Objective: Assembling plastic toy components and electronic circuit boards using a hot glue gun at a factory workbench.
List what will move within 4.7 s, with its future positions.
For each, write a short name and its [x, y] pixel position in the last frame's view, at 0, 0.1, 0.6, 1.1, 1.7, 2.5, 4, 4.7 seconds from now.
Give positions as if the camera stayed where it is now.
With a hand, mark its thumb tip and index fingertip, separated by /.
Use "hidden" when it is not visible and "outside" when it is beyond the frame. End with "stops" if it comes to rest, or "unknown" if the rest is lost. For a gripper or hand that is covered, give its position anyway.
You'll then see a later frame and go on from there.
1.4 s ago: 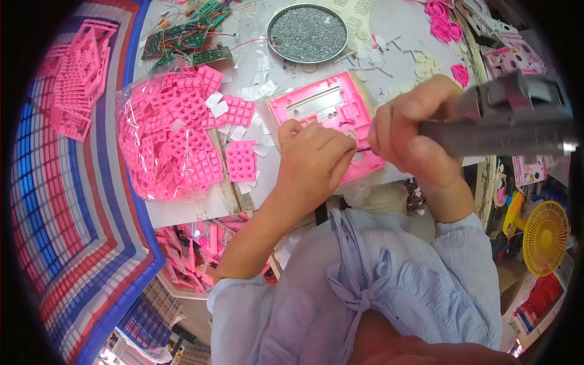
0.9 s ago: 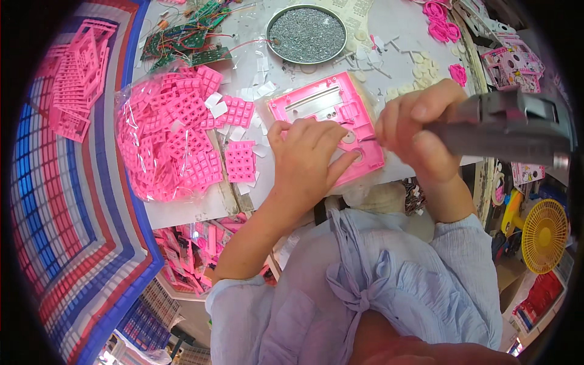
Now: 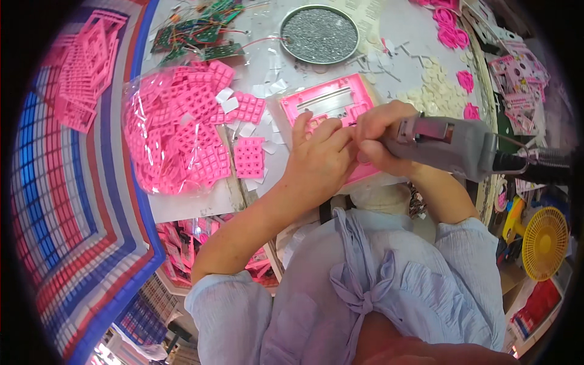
gray electric screwdriver: [447, 146] [436, 125] [479, 10] [486, 24] [495, 22] outside stops
pink button keypad: [248, 108] [248, 108] [248, 108] [248, 108] [248, 108] [236, 98] hidden [317, 135]
green and brown wired circuit board: [224, 52] [224, 52] [224, 52] [224, 52] [224, 52] [224, 52] [230, 39] [243, 90]
tangled bunch of green circuit boards: [193, 32] [193, 32] [207, 17] [204, 27] [199, 36] [192, 25] stops
left hand: [353, 161]/[356, 145] [352, 163]/[358, 143] [212, 27]/[209, 27] [196, 33]/[183, 32] [175, 28]/[159, 41] [244, 118]/[239, 102] [221, 34]/[216, 24] [225, 114]/[231, 100]
right hand: [356, 141]/[365, 129] [357, 139]/[362, 119] [440, 14]/outside [446, 25]/outside [447, 32]/[445, 4] [435, 88]/[468, 60] [333, 193]/[313, 132] [282, 95]/[280, 88]

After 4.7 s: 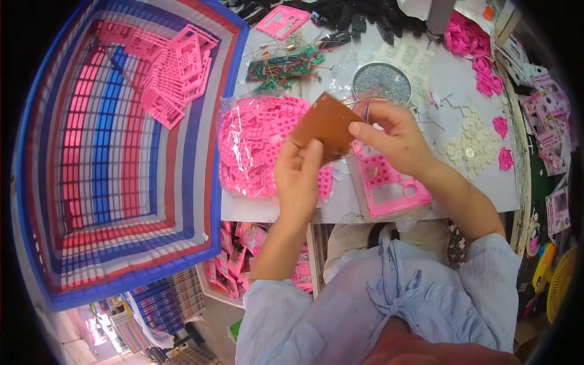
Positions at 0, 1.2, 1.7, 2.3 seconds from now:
green and brown wired circuit board: [327, 127] [322, 178] [384, 212] [394, 172]
left hand: [312, 141]/[317, 132] [326, 184]/[335, 174] [390, 218]/[400, 215] [384, 236]/[387, 205]
right hand: [353, 133]/[352, 129] [453, 219]/[446, 212] [432, 217]/[422, 180] [397, 170]/[388, 157]

